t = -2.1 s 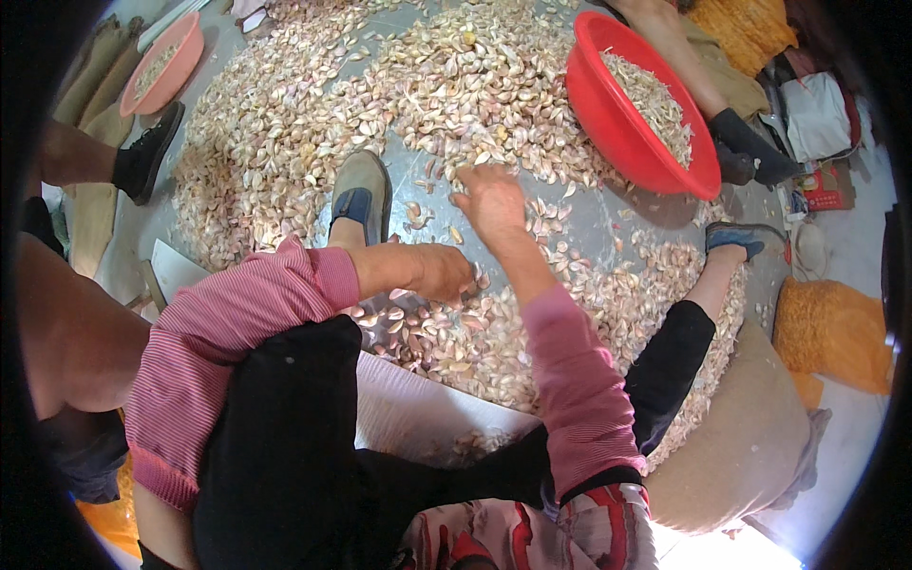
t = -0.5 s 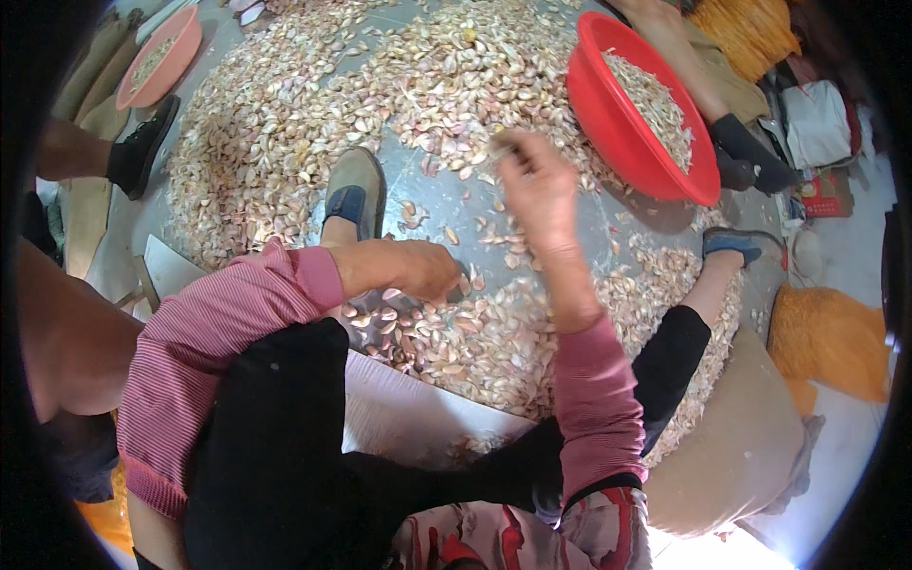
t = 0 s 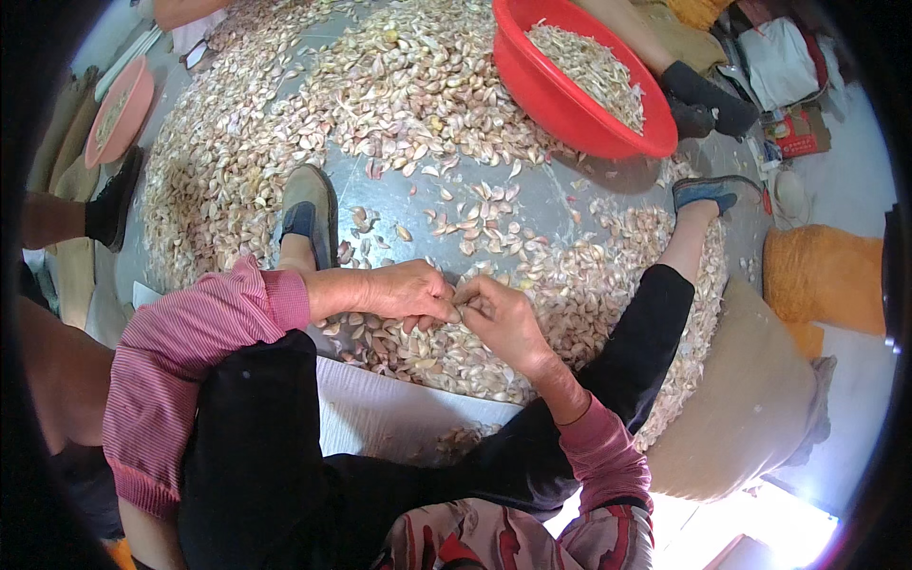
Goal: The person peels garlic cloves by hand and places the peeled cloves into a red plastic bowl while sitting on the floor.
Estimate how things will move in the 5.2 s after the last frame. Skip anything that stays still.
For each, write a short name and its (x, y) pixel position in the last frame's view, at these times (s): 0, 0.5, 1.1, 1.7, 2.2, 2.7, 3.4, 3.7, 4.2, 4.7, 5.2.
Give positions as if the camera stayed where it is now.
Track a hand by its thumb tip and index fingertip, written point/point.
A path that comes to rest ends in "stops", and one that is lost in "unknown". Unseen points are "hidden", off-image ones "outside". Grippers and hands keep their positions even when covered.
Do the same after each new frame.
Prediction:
garlic clove: hidden hidden (489, 243) (485, 253) (467, 317) hidden hidden hidden hidden hidden hidden
garlic clove: hidden hidden hidden hidden hidden hidden hidden (453, 255) (472, 263) hidden hidden
left hand: (451, 317)/(439, 324) (432, 208)/(437, 192) (434, 217)/(448, 204) (476, 263)/(491, 247) (456, 327)/(464, 317) (429, 329)/(434, 319) (419, 298)/(413, 296) (373, 348)/(360, 338) (443, 284)/(441, 289) (377, 306)/(365, 298) (371, 315)/(353, 306)
right hand: (466, 305)/(461, 298) (492, 244)/(499, 232) (491, 248)/(490, 236) (489, 263)/(482, 250) (461, 324)/(456, 307) (482, 306)/(475, 285) (500, 261)/(491, 251) (461, 264)/(457, 249) (481, 270)/(469, 256) (489, 275)/(481, 255) (442, 277)/(443, 263)

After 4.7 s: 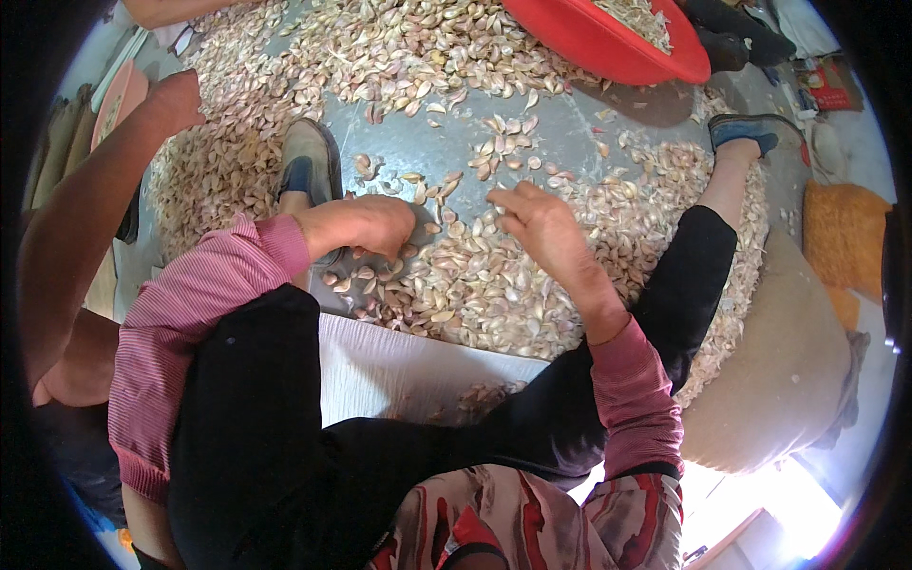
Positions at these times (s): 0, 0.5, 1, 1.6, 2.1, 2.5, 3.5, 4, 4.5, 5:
left hand: (392, 258)/(379, 250) (387, 268)/(368, 260) (421, 190)/(413, 177) (427, 253)/(437, 245) (438, 249)/(433, 241) (437, 238)/(431, 231) (414, 253)/(434, 218) (383, 249)/(386, 248) (398, 188)/(397, 215) (397, 177)/(393, 196)
right hand: (510, 217)/(500, 195) (459, 222)/(459, 207) (501, 195)/(495, 182) (520, 189)/(529, 175) (492, 201)/(491, 190) (514, 131)/(513, 123) (503, 123)/(495, 112) (447, 168)/(448, 159) (419, 200)/(417, 190) (418, 190)/(413, 185)

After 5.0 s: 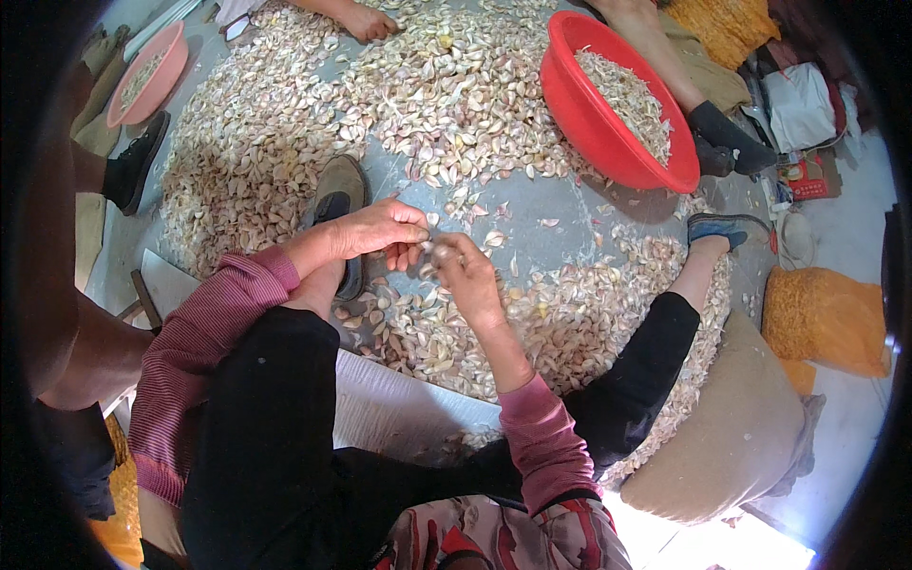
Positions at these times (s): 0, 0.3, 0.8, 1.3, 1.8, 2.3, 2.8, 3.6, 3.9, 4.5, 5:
left hand: (426, 234)/(418, 250) (420, 252)/(413, 261) (409, 278)/(402, 273) (405, 274)/(395, 275) (407, 270)/(400, 272) (398, 253)/(401, 255) (391, 256)/(393, 261) (399, 245)/(394, 252) (399, 259)/(402, 259) (397, 215)/(405, 217) (400, 229)/(407, 228)
right hand: (440, 249)/(435, 243) (436, 259)/(438, 255) (476, 184)/(454, 173) (453, 221)/(456, 216) (457, 177)/(463, 172) (467, 236)/(468, 228) (453, 269)/(447, 260) (409, 273)/(413, 266) (427, 270)/(427, 269) (402, 269)/(414, 266) (451, 280)/(444, 273)

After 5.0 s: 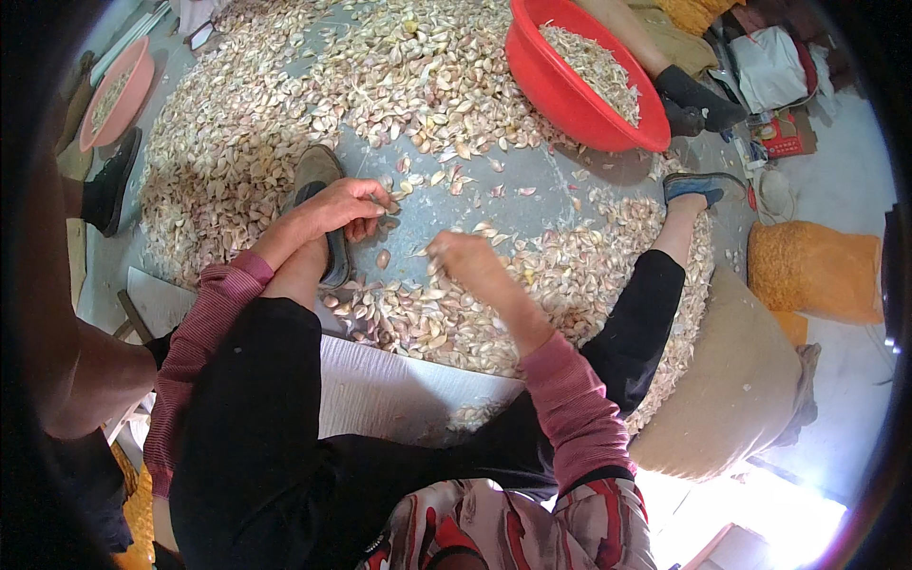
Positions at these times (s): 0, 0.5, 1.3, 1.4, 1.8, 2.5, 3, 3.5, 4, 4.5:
right hand: (437, 257)/(430, 251) (471, 216)/(461, 214) (652, 25)/(657, 16) (629, 32)/(637, 9) (474, 275)/(464, 258) (413, 351)/(411, 332) (440, 275)/(429, 261) (454, 338)/(450, 331) (623, 118)/(626, 102) (499, 258)/(490, 245)

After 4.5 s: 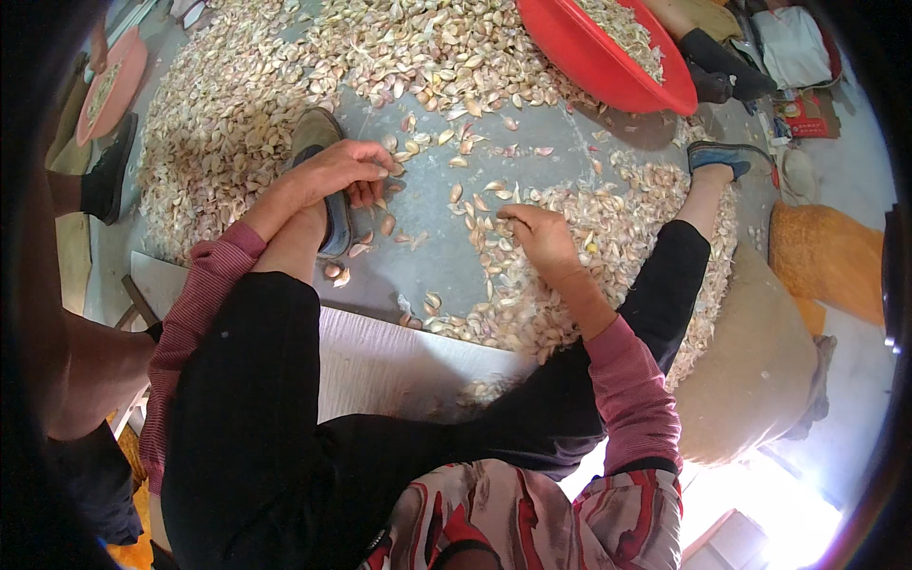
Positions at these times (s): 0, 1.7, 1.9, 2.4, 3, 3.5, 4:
left hand: (384, 171)/(393, 175) (319, 92)/(342, 114) (314, 99)/(337, 120) (319, 99)/(339, 120) (333, 101)/(343, 125) stops
right hand: (514, 223)/(504, 209) (648, 2)/outside (392, 236)/(373, 229) (371, 186)/(371, 173) (464, 146)/(448, 132) (484, 250)/(477, 242) (496, 250)/(486, 229)

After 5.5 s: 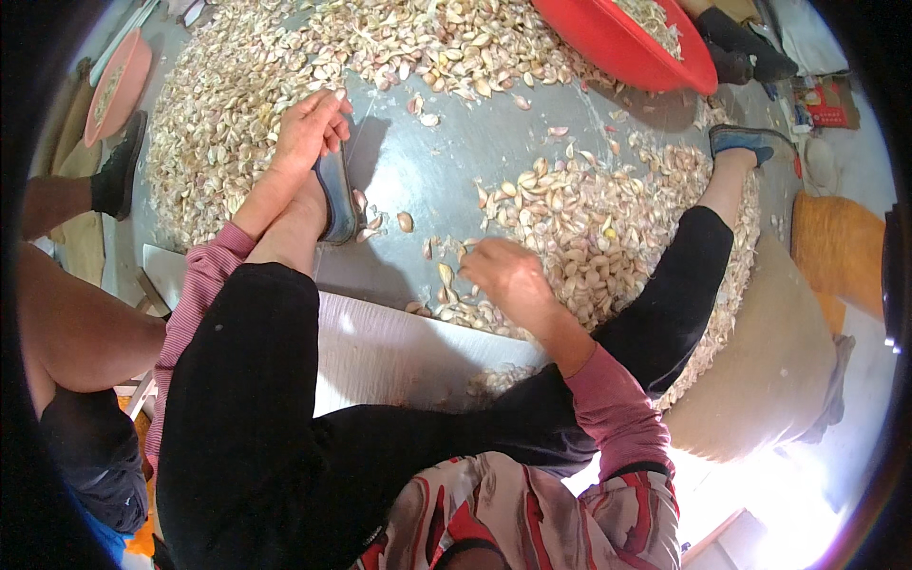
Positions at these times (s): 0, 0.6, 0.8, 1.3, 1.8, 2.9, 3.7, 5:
garlic clove: hidden hidden hidden (433, 138) (410, 140) hidden hidden hidden
left hand: (341, 91)/(347, 112) (344, 93)/(352, 113) (345, 95)/(351, 114) (329, 94)/(344, 113) (407, 157)/(396, 163) (386, 167)/(391, 167) (401, 166)/(408, 162) (349, 105)/(353, 105)
right hand: (483, 270)/(473, 260) (527, 212)/(523, 204) (502, 239)/(493, 229) (439, 142)/(438, 134) (418, 141)/(414, 142) (656, 32)/(653, 4) (516, 174)/(505, 158) (395, 212)/(388, 197)

